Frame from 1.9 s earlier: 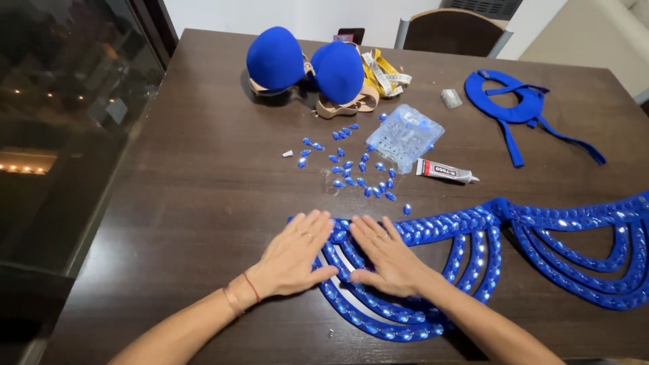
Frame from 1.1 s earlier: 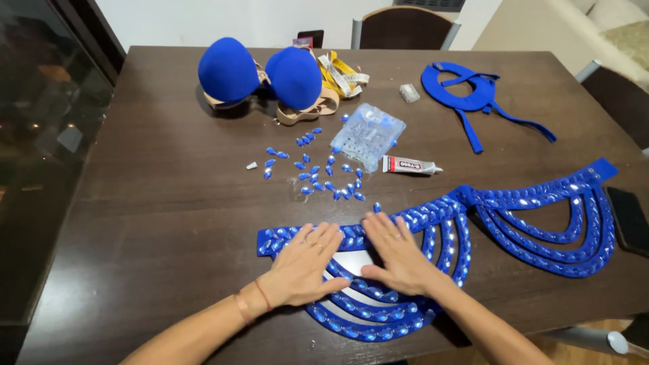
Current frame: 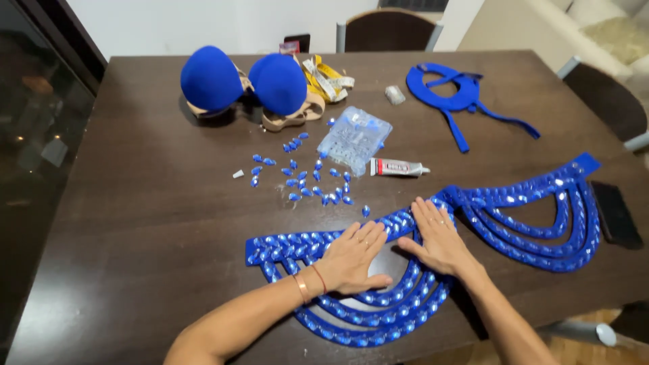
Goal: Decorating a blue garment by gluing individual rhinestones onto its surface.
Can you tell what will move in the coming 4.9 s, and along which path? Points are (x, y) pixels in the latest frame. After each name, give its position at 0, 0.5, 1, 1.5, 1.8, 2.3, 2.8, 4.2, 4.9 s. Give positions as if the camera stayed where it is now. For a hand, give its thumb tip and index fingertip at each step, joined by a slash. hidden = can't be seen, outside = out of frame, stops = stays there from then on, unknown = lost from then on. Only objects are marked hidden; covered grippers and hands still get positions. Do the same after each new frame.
blue rhinestone belt with draped loops: (451, 198) (445, 201) (373, 236) (337, 241) (323, 249) stops
left hand: (390, 282)/(384, 234) (397, 287)/(393, 236) (279, 327)/(293, 268) (345, 288)/(331, 241) (323, 299)/(316, 249) (304, 299)/(280, 245) (283, 297)/(256, 246) (192, 274)/(167, 234) (133, 250)/(99, 222)
right hand: (397, 241)/(414, 206) (401, 237)/(416, 203) (317, 294)/(329, 240) (344, 284)/(346, 227) (322, 291)/(334, 236) (341, 283)/(349, 230) (368, 267)/(377, 221) (423, 225)/(433, 191) (448, 202)/(463, 179)

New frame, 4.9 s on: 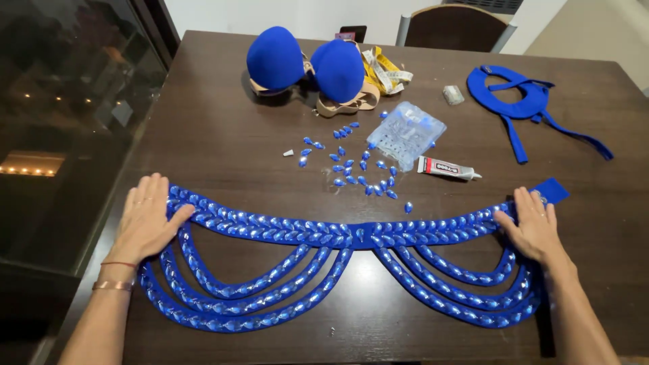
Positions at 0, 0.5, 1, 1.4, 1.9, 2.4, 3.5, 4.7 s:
left hand: (190, 207)/(163, 178) (291, 275)/(278, 227) (327, 283)/(332, 250) (311, 289)/(294, 245) (266, 290)/(250, 248) (216, 256)/(188, 222) (200, 223)/(157, 205) (331, 297)/(340, 257)
right hand: (497, 212)/(517, 190) (421, 267)/(433, 221) (374, 273)/(379, 234) (401, 282)/(418, 240) (440, 283)/(453, 246) (484, 254)/(507, 228) (495, 222)/(543, 217) (376, 284)/(386, 232)

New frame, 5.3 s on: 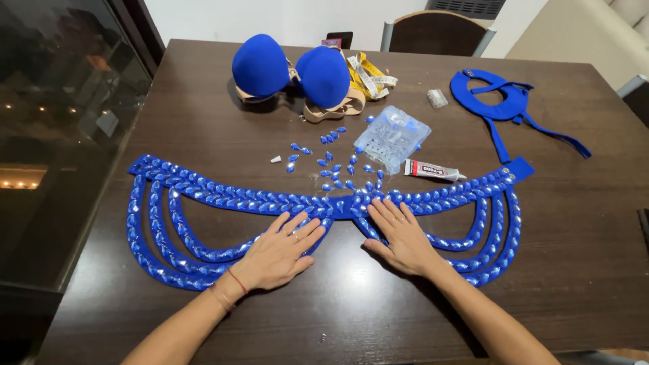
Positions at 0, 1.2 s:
blue rhinestone belt with draped loops: (343, 207) (340, 164)
left hand: (314, 259)/(324, 228) (310, 198)/(306, 163)
right hand: (363, 244)/(369, 209) (389, 180)/(392, 151)

